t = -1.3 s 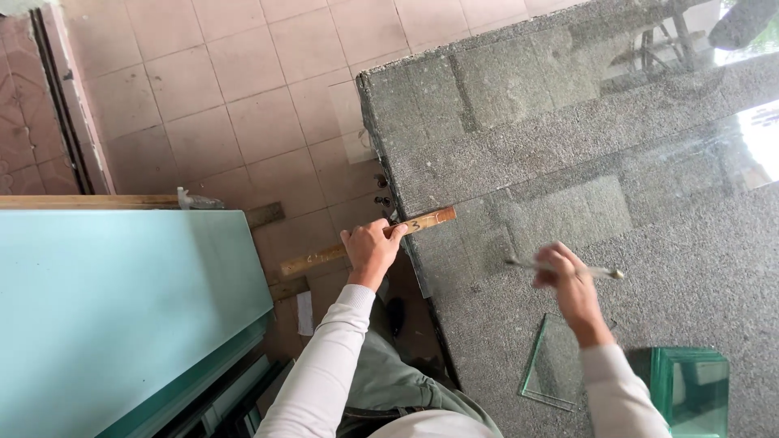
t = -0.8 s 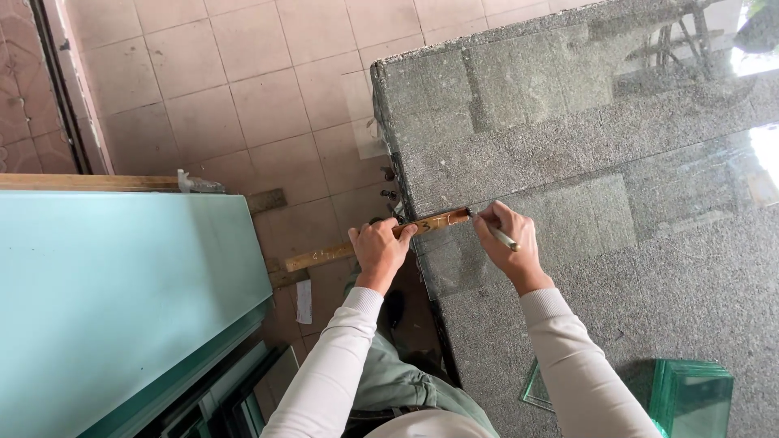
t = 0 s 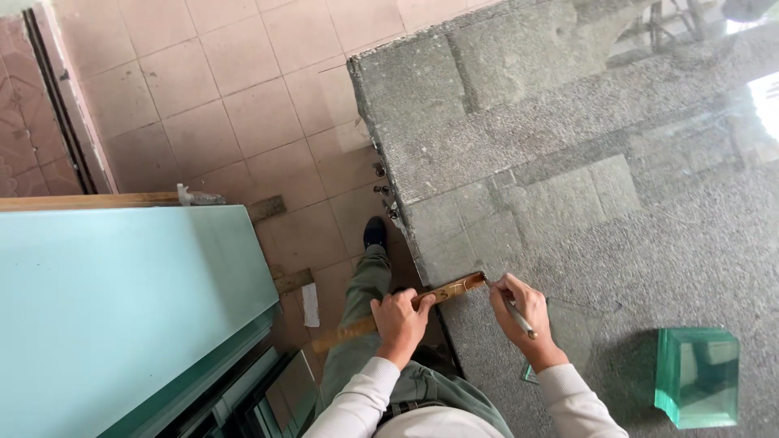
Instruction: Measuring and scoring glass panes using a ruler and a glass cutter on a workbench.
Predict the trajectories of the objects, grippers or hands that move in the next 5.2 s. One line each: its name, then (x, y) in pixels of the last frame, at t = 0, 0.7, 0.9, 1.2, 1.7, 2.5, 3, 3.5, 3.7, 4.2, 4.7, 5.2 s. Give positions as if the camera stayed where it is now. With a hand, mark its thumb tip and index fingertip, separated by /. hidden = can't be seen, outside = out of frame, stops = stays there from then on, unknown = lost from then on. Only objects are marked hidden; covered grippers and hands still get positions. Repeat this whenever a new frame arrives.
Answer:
wooden ruler: (399, 313) (391, 244) (326, 281) (333, 309) (344, 247) (351, 232) (351, 232) (361, 256) (380, 310) (387, 255) (315, 291) (369, 277)
pen-style glass cutter: (511, 309) (554, 360) (523, 342) (436, 311) (625, 345) (476, 205) (460, 213) (470, 247) (493, 311) (543, 362) (511, 343) (583, 350)
small clear glass pane: (441, 241) (441, 241) (441, 241) (421, 267) (576, 346) stops
small clear glass pane: hidden hidden hidden hidden hidden (430, 241) (430, 241) (430, 241) (430, 241) (430, 241) (430, 241) (578, 350)
left hand: (437, 296)/(417, 309) (406, 247)/(404, 240) (344, 264)/(347, 271) (355, 306)/(355, 312) (370, 230)/(359, 242) (385, 216)/(373, 229) (385, 217)/(372, 228) (400, 241)/(382, 254) (420, 297)/(400, 307) (404, 256)/(391, 256) (337, 282)/(338, 290) (385, 282)/(382, 285)
right hand: (495, 291)/(497, 296) (531, 352)/(511, 350) (502, 341)/(484, 339) (410, 325)/(406, 308) (599, 358)/(592, 362) (454, 197)/(453, 202) (441, 204)/(449, 205) (456, 232)/(458, 239) (476, 292)/(478, 296) (530, 348)/(517, 352) (493, 339)/(475, 343) (555, 361)/(546, 363)

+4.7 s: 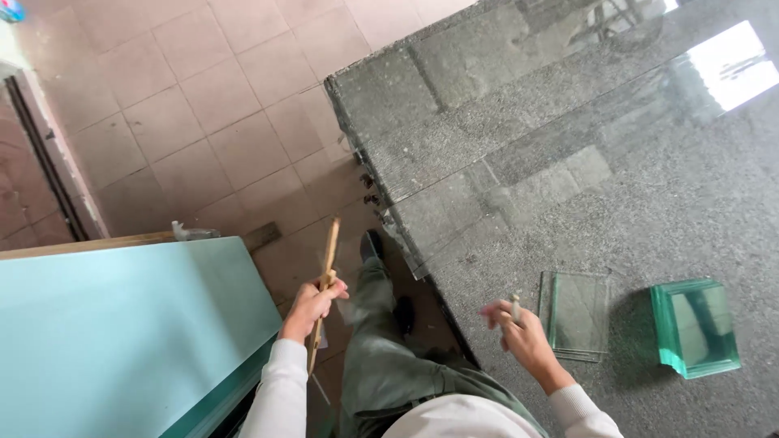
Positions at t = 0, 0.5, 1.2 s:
wooden ruler: (323, 293) (372, 273) (357, 242)
pen-style glass cutter: (515, 313) (583, 311) (620, 276)
small clear glass pane: (428, 231) (580, 316) (582, 317)
left hand: (343, 283)/(344, 290) (388, 275)/(386, 278) (375, 222)/(369, 233)
right hand: (497, 311)/(481, 319) (559, 326)/(552, 330) (598, 272)/(584, 276)

